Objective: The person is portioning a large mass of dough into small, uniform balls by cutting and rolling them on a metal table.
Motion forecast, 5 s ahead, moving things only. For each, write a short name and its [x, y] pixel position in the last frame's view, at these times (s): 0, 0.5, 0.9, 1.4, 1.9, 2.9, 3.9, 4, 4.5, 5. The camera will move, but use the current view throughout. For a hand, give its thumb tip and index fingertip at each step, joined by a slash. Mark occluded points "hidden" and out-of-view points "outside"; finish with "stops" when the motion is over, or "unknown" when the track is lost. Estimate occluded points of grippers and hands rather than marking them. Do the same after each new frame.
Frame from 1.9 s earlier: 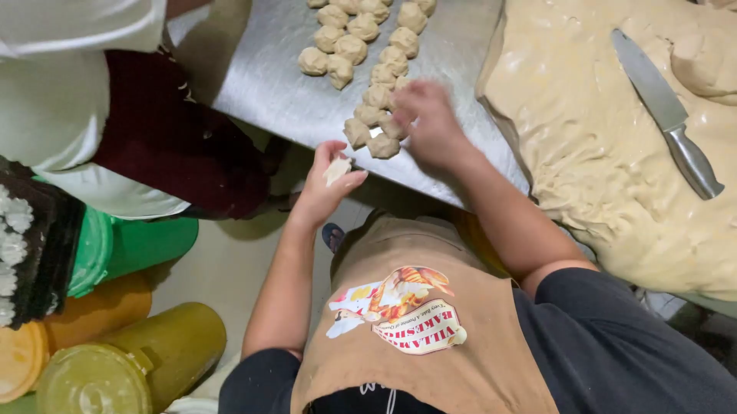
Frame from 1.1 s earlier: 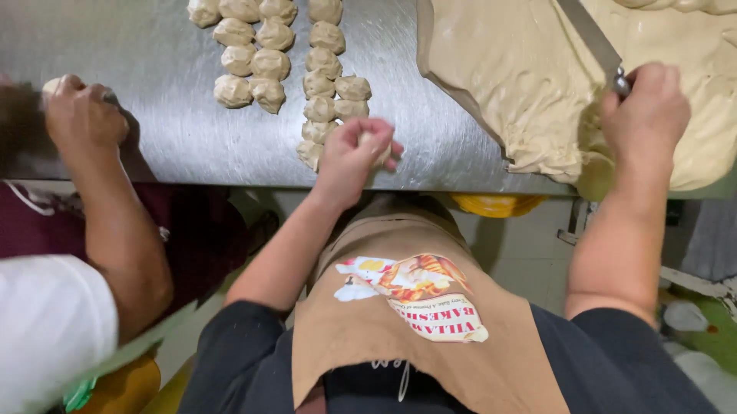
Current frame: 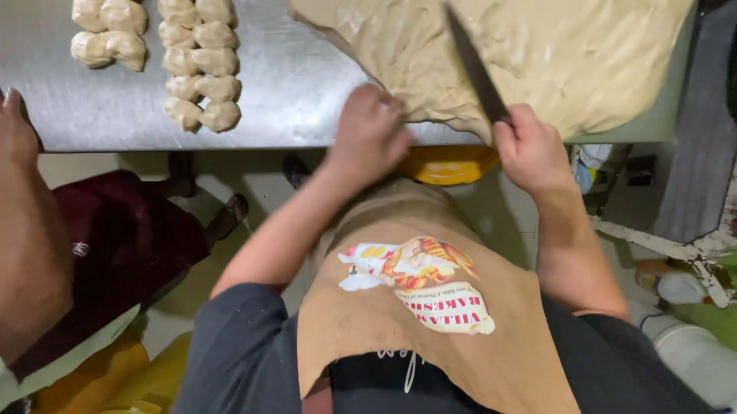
steel kitchen knife: [486, 85] [481, 80] [410, 70] outside [380, 147] outside stops
thick strip of dough: hidden hidden hidden outside [229, 15] [319, 104] [269, 127] [269, 107] [251, 56] [265, 116]
left hand: [408, 129]/[401, 112] [313, 77]/[293, 71] outside outside [222, 24]/outside [305, 130]/[294, 95] [338, 127]/[311, 57] [332, 94]/[318, 40] [277, 45]/[268, 39] [231, 42]/[234, 55]
right hand: [498, 123]/[507, 121] [492, 119]/[492, 125] [416, 119]/[432, 59] outside [399, 197]/[392, 159] [295, 136]/[296, 100] [292, 114]/[295, 79] [262, 83]/[270, 48] [251, 26]/outside [272, 109]/[285, 115]

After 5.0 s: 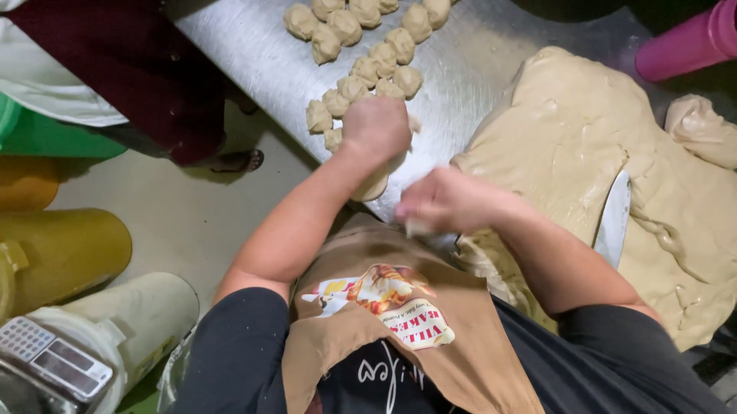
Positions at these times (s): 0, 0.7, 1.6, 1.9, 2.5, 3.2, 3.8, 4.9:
thick strip of dough: [373, 182] [370, 179] [371, 178] [369, 171] [366, 173] [386, 177] [409, 137] hidden
small dough ball: [417, 227] [410, 68] stops
left hand: [401, 125]/[392, 128] [404, 179]/[403, 129] [419, 166]/[392, 122] [400, 165]/[404, 119] [406, 134]/[390, 125] [401, 197]/[405, 178] [423, 142]/[404, 132] [440, 150]/[424, 163]
right hand: [400, 213]/[401, 218] [391, 159]/[380, 144] [430, 55]/[438, 39] [392, 149]/[382, 133] [431, 108]/[423, 106] [396, 171]/[387, 160] [439, 103]/[448, 98] [422, 143]/[418, 155]

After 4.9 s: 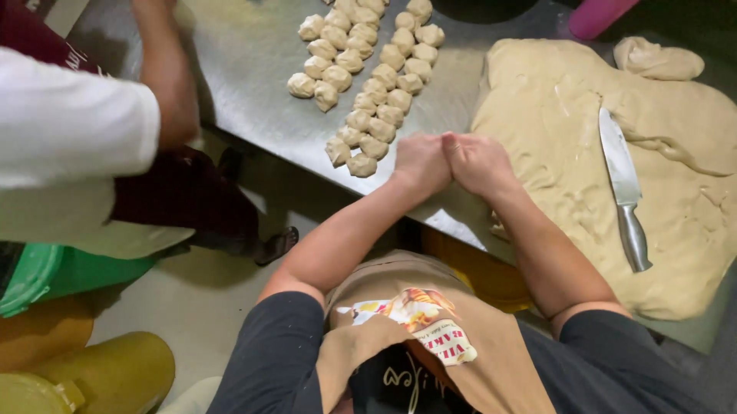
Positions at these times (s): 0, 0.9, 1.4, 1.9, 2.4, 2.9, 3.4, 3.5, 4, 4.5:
thick strip of dough: hidden [327, 246] [350, 280] [324, 232] [299, 185] [338, 150] [340, 137] [340, 134] [341, 122] [349, 134]
left hand: [458, 141]/[446, 160] [351, 235]/[317, 223] [368, 293]/[364, 272] [362, 227]/[353, 230] [329, 176]/[295, 201] [357, 169]/[319, 110] [377, 153]/[375, 158] [382, 138]/[377, 158] [373, 123]/[329, 121] [363, 147]/[349, 96]
right hand: [445, 133]/[441, 151] [413, 103]/[409, 99] [367, 283]/[347, 278] [347, 219]/[364, 234] [475, 36]/[471, 21] [360, 147]/[352, 130] [353, 136]/[374, 148] [362, 131]/[381, 156] [450, 47]/[464, 23] [353, 124]/[350, 118]

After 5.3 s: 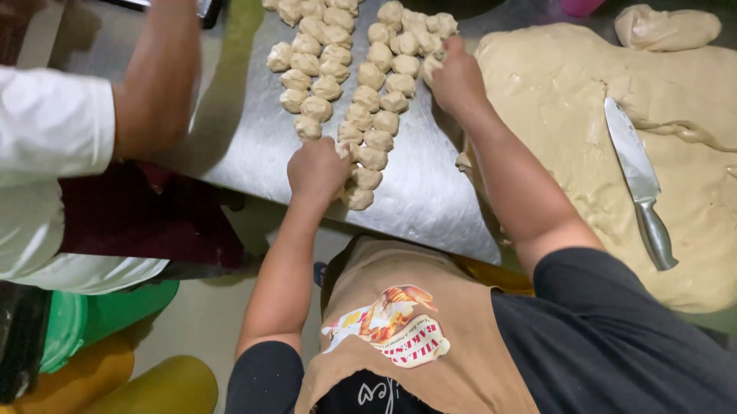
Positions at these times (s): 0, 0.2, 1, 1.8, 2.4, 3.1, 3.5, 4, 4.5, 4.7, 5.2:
steel kitchen knife: [640, 184] [640, 184] [632, 190] [511, 62] [594, 239] [656, 186] stops
thick strip of dough: [342, 152] [360, 167] hidden hidden hidden hidden hidden hidden hidden hidden hidden
thick strip of dough: hidden hidden hidden [487, 109] [478, 204] [413, 228] [414, 230] [417, 218] [418, 226] [416, 223] [392, 211]
left hand: [343, 145]/[333, 161] [369, 155]/[350, 173] [454, 156]/[459, 157] [480, 83]/[492, 72] [454, 214]/[473, 201] [387, 258]/[395, 219] [391, 259]/[393, 243] [421, 260]/[426, 235] [477, 249]/[472, 205] [483, 247]/[465, 179] [452, 183]/[447, 178]
right hand: [442, 68]/[446, 47] [421, 64]/[431, 71] [622, 237]/[637, 235] [501, 110]/[518, 71] [604, 330]/[614, 282] [417, 238]/[438, 208] [413, 256]/[436, 220] [428, 239]/[445, 212] [465, 248]/[469, 214] [470, 215]/[464, 202] [426, 166]/[461, 171]

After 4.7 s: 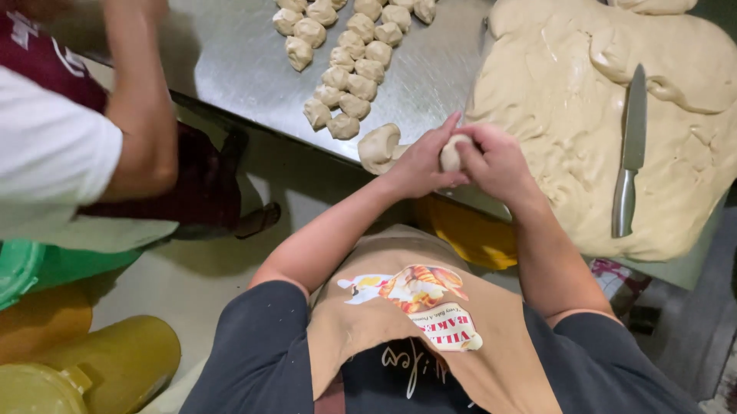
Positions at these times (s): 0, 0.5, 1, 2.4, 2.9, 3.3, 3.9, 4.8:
thick strip of dough: [403, 152] [380, 141] [391, 134] [382, 130] [393, 119] [369, 135] [372, 119] [346, 144]
left hand: [467, 183]/[456, 110] [443, 114]/[438, 110] [447, 75]/[404, 90] [422, 79]/[377, 87] [406, 112]/[394, 42] [439, 126]/[432, 126] [410, 102]/[365, 96] [403, 133]/[395, 138]
right hand: [458, 141]/[453, 128] [419, 86]/[453, 103] [448, 21]/[449, 19] [416, 36]/[423, 18] [408, 87]/[402, 98] [417, 91]/[430, 114] [406, 50]/[410, 26] [405, 156]/[412, 181]

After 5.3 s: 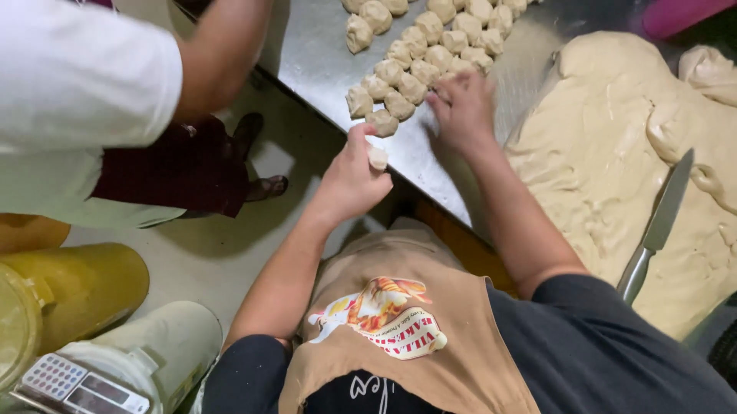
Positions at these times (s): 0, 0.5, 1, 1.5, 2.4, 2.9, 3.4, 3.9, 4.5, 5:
thick strip of dough: [375, 158] [371, 168] [368, 177] [362, 181] [364, 182] [353, 199] [347, 204] [343, 209] [284, 267] [303, 278]
small dough ball: hidden hidden [438, 127] [442, 98] stops
small dough ball: hidden hidden hidden hidden [427, 145] [425, 116] stops
left hand: [386, 177]/[372, 133] [400, 192]/[395, 185] [398, 184]/[362, 185] [367, 198]/[368, 147] [390, 193]/[350, 178] [357, 202]/[352, 145] [382, 214]/[379, 211] [365, 212]/[340, 210] [314, 264]/[294, 246] [301, 318]/[317, 238]
right hand: [425, 101]/[439, 92] [376, 165]/[387, 173] [446, 135]/[443, 90] [359, 188]/[360, 175] [427, 151]/[419, 170] [334, 206]/[340, 180] [361, 196]/[378, 209] [402, 173]/[400, 160] [397, 178]/[430, 154] [326, 267]/[318, 259]

